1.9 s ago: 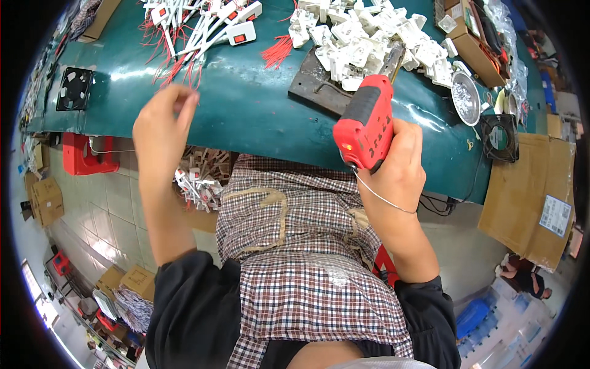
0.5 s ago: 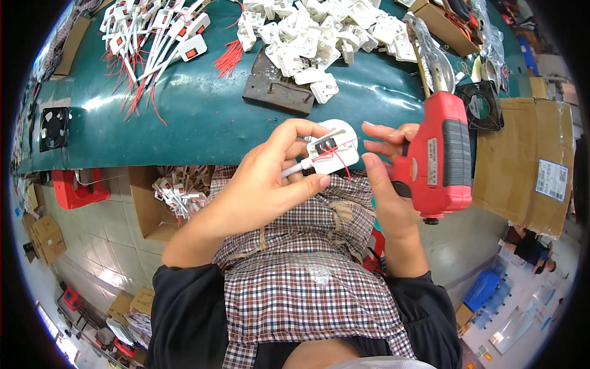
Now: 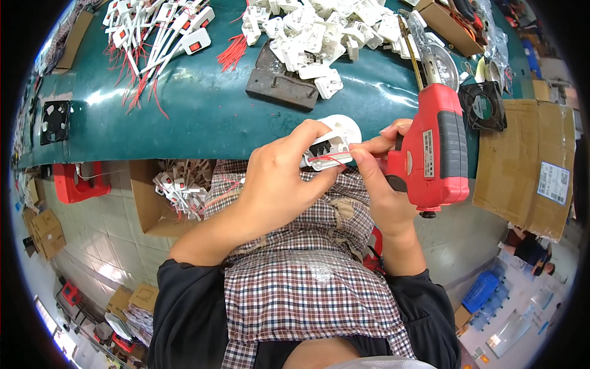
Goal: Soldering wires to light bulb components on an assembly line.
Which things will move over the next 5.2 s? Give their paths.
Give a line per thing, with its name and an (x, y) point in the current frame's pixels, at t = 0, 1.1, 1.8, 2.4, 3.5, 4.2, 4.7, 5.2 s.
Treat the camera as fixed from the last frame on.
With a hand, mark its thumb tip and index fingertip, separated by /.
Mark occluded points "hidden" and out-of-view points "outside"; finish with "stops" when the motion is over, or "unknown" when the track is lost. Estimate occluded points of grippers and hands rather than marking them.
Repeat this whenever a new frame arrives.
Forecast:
red soldering gun: (436, 139) (422, 145) (427, 230) (413, 225) (415, 226) (422, 226) (395, 190) (402, 165)
white switch housing with stem and red wires: (327, 150) (312, 163) (311, 148) (315, 146) (317, 145) (315, 145) (311, 149) (312, 138)
left hand: (333, 168)/(327, 137) (329, 166)/(315, 149) (324, 141)/(315, 135) (325, 142)/(316, 134) (324, 141)/(318, 133) (322, 140)/(316, 132) (315, 150)/(309, 140) (321, 148)/(320, 126)
right hand: (352, 154)/(384, 127) (349, 160)/(378, 132) (386, 246)/(398, 227) (379, 241)/(385, 233) (379, 243)/(385, 234) (384, 241)/(389, 231) (327, 204)/(368, 169) (341, 178)/(374, 152)

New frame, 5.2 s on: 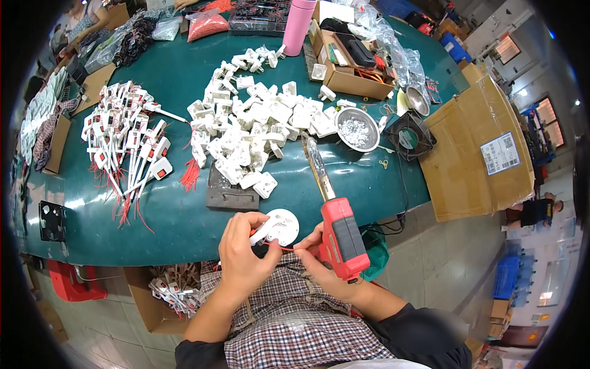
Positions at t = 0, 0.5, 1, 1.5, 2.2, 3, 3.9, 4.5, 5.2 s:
red soldering gun: (340, 228) (335, 219) (329, 212) (387, 236) (393, 270) (387, 269) (391, 267) (421, 251) (308, 131)
left hand: (271, 237)/(264, 221) (273, 243)/(277, 239) stops
right hand: (295, 254)/(314, 227) (295, 248)/(311, 224) (295, 241)/(317, 216) (352, 265)/(361, 237) (372, 291)/(372, 278) (370, 286)/(372, 276) (371, 286)/(373, 276) (394, 271)/(393, 263) (290, 160)/(310, 134)

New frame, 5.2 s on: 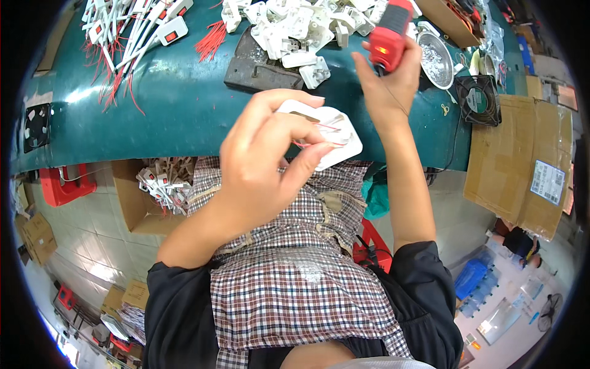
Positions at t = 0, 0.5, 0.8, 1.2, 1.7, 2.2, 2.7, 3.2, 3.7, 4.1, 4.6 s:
red soldering gun: (391, 32) (411, 36) (440, 106) (393, 138) (394, 108) (383, 86) (372, 96) (438, 89) (405, 68) (425, 72) (413, 88)
white plug base: hidden (357, 41) (360, 98) (333, 143) (338, 140) (337, 134) (330, 139) stops
white switch housing with stem and red wires: hidden hidden hidden (174, 7) (165, 12) (163, 11) (200, 45) (258, 37) (301, 70) (317, 93) (282, 109)
left hand: (321, 144)/(309, 137) (136, 197)/(131, 191) (145, 94)/(142, 91) (162, 32)/(156, 26) (159, 34)/(153, 25) (145, 43)/(163, 36) (193, 77)/(211, 57) (225, 59)/(248, 50) (277, 89)/(286, 72) (328, 127)/(311, 81) (297, 121)/(287, 91)
right hand: (354, 55)/(392, 37) (361, 57)/(392, 40) (369, 120)/(395, 92) (352, 149)/(365, 124) (343, 136)/(377, 105) (354, 127)/(372, 88) (351, 130)/(374, 98) (369, 114)/(395, 87) (322, 96)/(368, 54) (348, 101)/(371, 65) (331, 120)/(348, 91)

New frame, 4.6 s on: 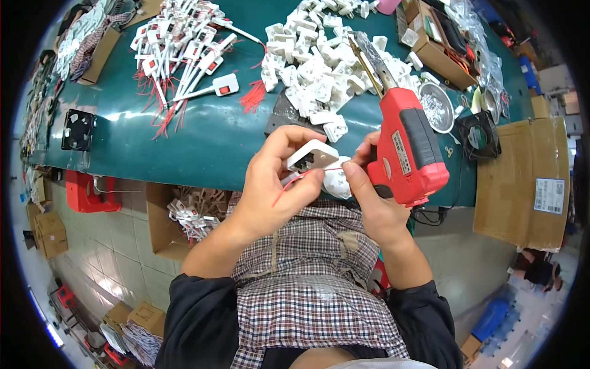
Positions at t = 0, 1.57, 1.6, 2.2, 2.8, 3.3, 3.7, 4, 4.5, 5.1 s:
red soldering gun: (406, 138) (423, 254) (423, 255) (422, 253) (424, 255) (421, 253) (422, 253) (438, 255) (443, 227) (382, 209)
white switch housing with stem and red wires: (313, 158) (332, 172) (332, 173) (335, 172) (336, 171) (334, 171) (335, 170) (334, 170) (333, 172) (341, 175)
left hand: (323, 167)/(317, 145) (338, 177)/(329, 166) (338, 177)/(330, 167) (338, 178)/(331, 166) (338, 177)/(332, 165) (337, 178)/(331, 166) (337, 178)/(331, 166) (338, 177)/(331, 166) (339, 179)/(331, 167) (340, 183)/(336, 169)
right hand: (347, 167)/(359, 144) (389, 270)/(394, 257) (389, 270)/(394, 257) (388, 269)/(394, 258) (390, 269)/(396, 258) (389, 268)/(395, 258) (389, 268)/(395, 257) (402, 264)/(406, 259) (397, 235)/(409, 219) (311, 227)/(351, 196)

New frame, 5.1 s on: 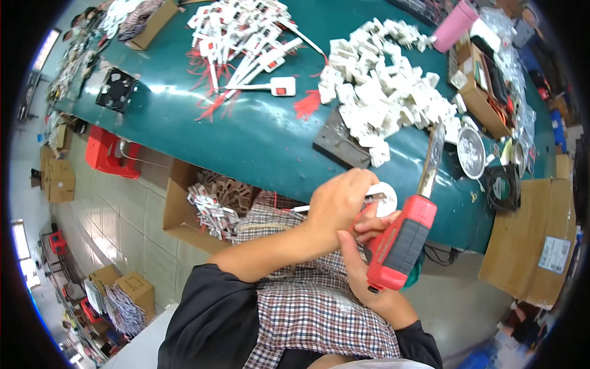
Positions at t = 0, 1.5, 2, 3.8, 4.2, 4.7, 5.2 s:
red soldering gun: (407, 232) (428, 216) (469, 266) (437, 288) (440, 290) (440, 293) (462, 288)
white switch housing with stem and red wires: (374, 193) (366, 185) stops
left hand: (371, 201)/(370, 186) (371, 204)/(367, 200) (372, 202)/(368, 200) stops
right hand: (336, 237)/(381, 215) (378, 217)/(411, 205) (430, 278)/(448, 249) (406, 299)/(414, 290) (407, 300)/(414, 290) (408, 301)/(415, 292) (430, 292)/(436, 289)

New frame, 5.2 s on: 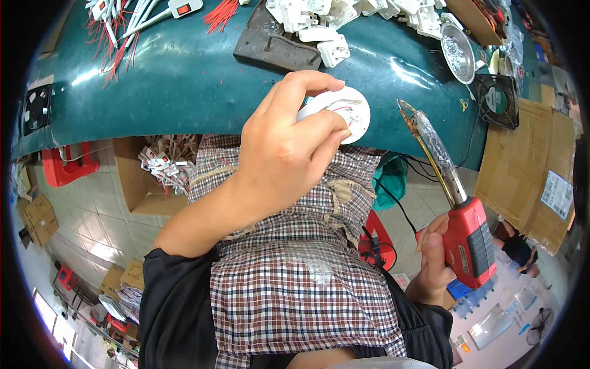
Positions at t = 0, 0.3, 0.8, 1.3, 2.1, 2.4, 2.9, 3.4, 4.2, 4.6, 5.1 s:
red soldering gun: (466, 231) (469, 226) (479, 225) (464, 222) (447, 232) (438, 228) (437, 225) (441, 231) (446, 232) (441, 231) (463, 226)
left hand: (336, 131)/(337, 123) (335, 127)/(334, 121) (345, 120)/(340, 114) (335, 125)/(333, 118) stops
right hand: (428, 234)/(435, 229) (432, 228)/(436, 223) (442, 225)/(442, 223) (425, 225)/(435, 206) (406, 241)/(416, 228) (402, 239)/(412, 227) (402, 236)/(411, 228) (404, 239)/(415, 228) (407, 241)/(418, 230) (406, 238)/(418, 223) (421, 230)/(426, 224)

